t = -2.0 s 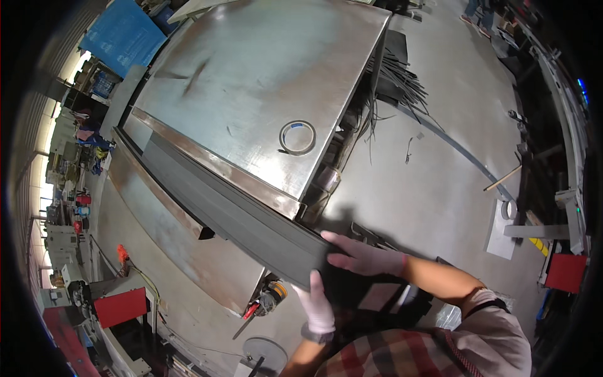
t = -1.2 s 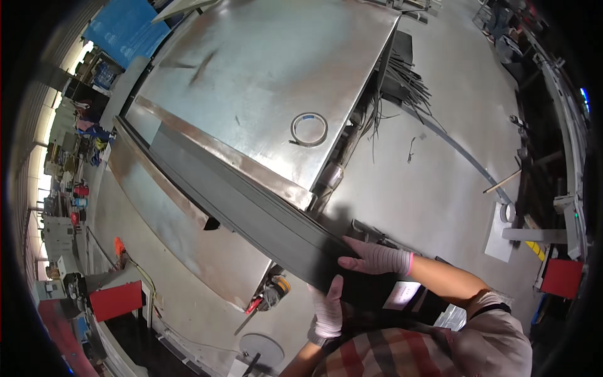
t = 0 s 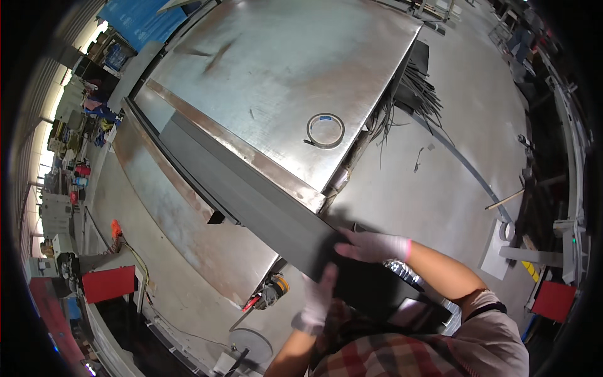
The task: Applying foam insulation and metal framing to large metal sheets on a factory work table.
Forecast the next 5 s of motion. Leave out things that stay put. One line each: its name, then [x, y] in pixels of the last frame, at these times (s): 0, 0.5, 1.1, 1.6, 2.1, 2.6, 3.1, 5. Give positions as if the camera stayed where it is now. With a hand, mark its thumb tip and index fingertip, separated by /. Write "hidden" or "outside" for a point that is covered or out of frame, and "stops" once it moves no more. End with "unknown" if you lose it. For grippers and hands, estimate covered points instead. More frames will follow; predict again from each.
bundle of dark grey foam strips: [297, 240] [310, 240] [310, 242] [317, 243] [317, 243] [319, 240] [314, 249] [327, 247]
tape roll with blue core label: [325, 130] [325, 130] [325, 130] [349, 137] [384, 226] [316, 294] [377, 238] [357, 224]
left hand: [341, 269]/[332, 255] [331, 268]/[318, 253] [335, 266]/[318, 254] [311, 275]/[290, 263] [332, 302]/[330, 304] [303, 286]/[333, 292] [338, 266]/[331, 256] [347, 263]/[354, 253]
right hand: [344, 251]/[347, 233] [353, 253]/[355, 222] [353, 256]/[351, 234] [352, 169]/[353, 161] [388, 245]/[385, 242] [359, 301]/[354, 280] [374, 265]/[375, 262] [356, 240]/[358, 231]

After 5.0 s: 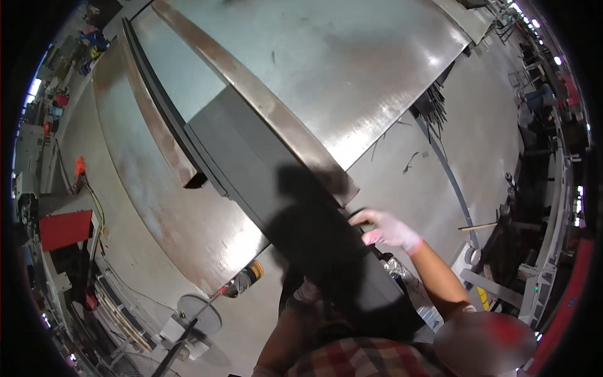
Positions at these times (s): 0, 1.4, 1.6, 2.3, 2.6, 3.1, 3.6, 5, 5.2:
bundle of dark grey foam strips: [316, 240] [318, 246] [326, 259] [356, 288] [370, 304] [375, 311] [372, 293] [384, 311] [393, 317]
tape roll with blue core label: [362, 224] hidden hidden [389, 246] [390, 246] [375, 346] hidden [371, 119] [344, 90]
left hand: [330, 260]/[338, 249] [306, 229]/[314, 226] [330, 278]/[318, 258] [363, 296]/[327, 273] [371, 309]/[326, 284] [344, 350]/[339, 353] [338, 300]/[341, 261] [371, 271]/[360, 240] [342, 283]/[318, 249]
right hand: [355, 241]/[355, 229] [336, 249]/[356, 227] [351, 274]/[360, 232] [372, 294]/[374, 251] [374, 298]/[375, 249] [396, 350]/[353, 330] [374, 264]/[351, 242] [358, 145]/[364, 112] [414, 181]/[441, 157]

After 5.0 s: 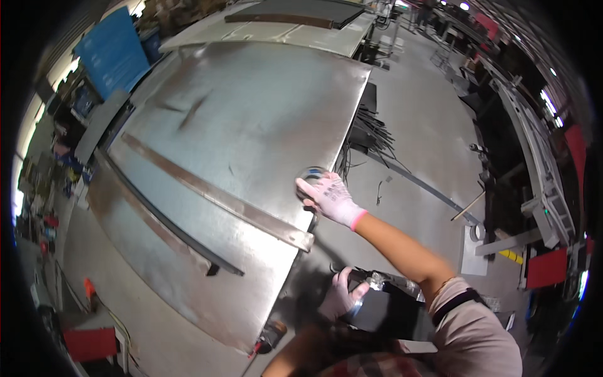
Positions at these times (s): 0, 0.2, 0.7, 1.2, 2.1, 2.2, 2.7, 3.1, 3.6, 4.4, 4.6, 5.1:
bundle of dark grey foam strips: [391, 311] [398, 311] [459, 317] [495, 370] outside outside [507, 367] hidden hidden hidden hidden hidden
tape roll with blue core label: [312, 182] [285, 171] [285, 171] hidden hidden hidden hidden hidden hidden hidden hidden hidden
left hand: [364, 287]/[347, 269] [344, 304]/[317, 288] [396, 349]/[399, 329] [462, 367]/[464, 357] [486, 362]/[489, 355] [487, 362]/[490, 356] [509, 360]/[509, 354] [538, 348]/[537, 343] unknown
right hand: [309, 204]/[303, 180] [359, 209]/[369, 182] [475, 339]/[463, 329] outside outside unknown

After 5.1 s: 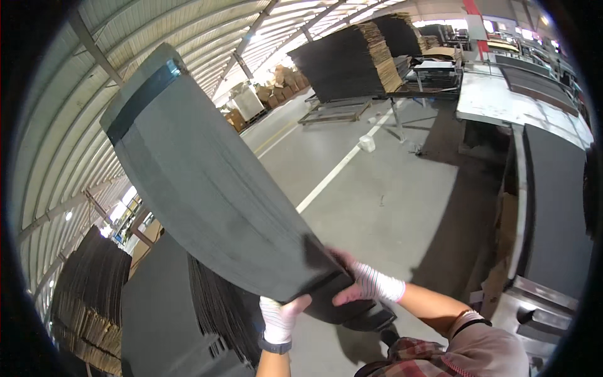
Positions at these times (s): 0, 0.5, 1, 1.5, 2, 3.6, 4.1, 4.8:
bundle of dark grey foam strips: [269, 236] [266, 151] [247, 121] [211, 144] [188, 177] hidden hidden hidden
left hand: [310, 298]/[289, 268] [264, 190]/[257, 180] [248, 138]/[239, 134] [252, 176]/[246, 182] [236, 171]/[234, 180] [270, 217]/[272, 217] [359, 204]/[364, 203] outside
right hand: [333, 304]/[327, 249] [273, 183]/[273, 170] [256, 145]/[259, 138] [213, 133]/[209, 134] [180, 167]/[178, 175] [228, 193]/[227, 196] [303, 264]/[307, 278] [286, 366]/[286, 367]

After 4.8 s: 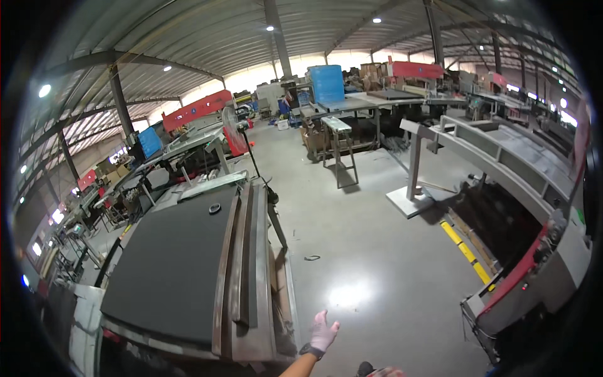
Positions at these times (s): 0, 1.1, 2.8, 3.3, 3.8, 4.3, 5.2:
thin black foam offcuts: hidden hidden [201, 169] [178, 185] [188, 195] [157, 215] hidden
left hand: [339, 323]/[324, 310] [264, 236]/[253, 237] [205, 171]/[207, 172] [179, 185]/[180, 190] [188, 200]/[189, 205] [210, 179]/[209, 185] [246, 161]/[251, 156]
right hand: outside [367, 198]/[371, 198] [203, 164]/[205, 170] [174, 182]/[176, 187] [190, 191]/[191, 190] [161, 211]/[164, 214] [204, 175]/[207, 179]

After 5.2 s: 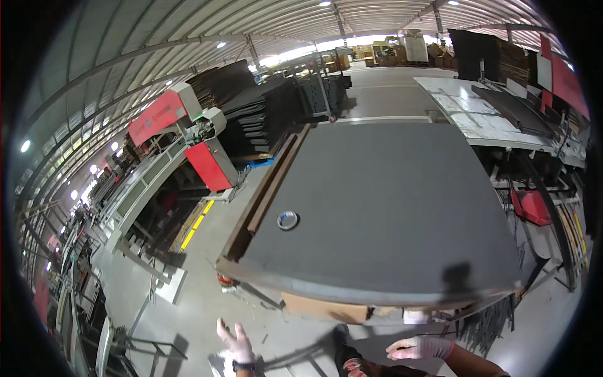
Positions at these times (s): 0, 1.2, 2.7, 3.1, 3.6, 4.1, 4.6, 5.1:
tape roll with blue core label: [288, 221] [288, 221] [288, 221] [288, 221] [288, 221] [288, 221] [301, 197] [301, 197]
long rusty metal bar: [263, 193] [252, 202] [511, 167] [466, 151] [436, 123] [417, 113] stops
rusty metal bar: [279, 176] [279, 176] [288, 170] [283, 151] [279, 139] [282, 134] stops
left hand: [238, 327]/[218, 320] [212, 324]/[205, 318] [280, 209]/[269, 206] [266, 184]/[257, 190] [266, 165]/[256, 168] [274, 165]/[265, 165] [268, 179]/[263, 175] [277, 156]/[271, 158]
right hand: [395, 355]/[389, 352] [243, 218]/[239, 229] [526, 219]/[531, 214] [472, 165]/[480, 162] [444, 140]/[454, 141] [373, 132]/[374, 129] [288, 167]/[290, 159] [285, 165]/[290, 161]

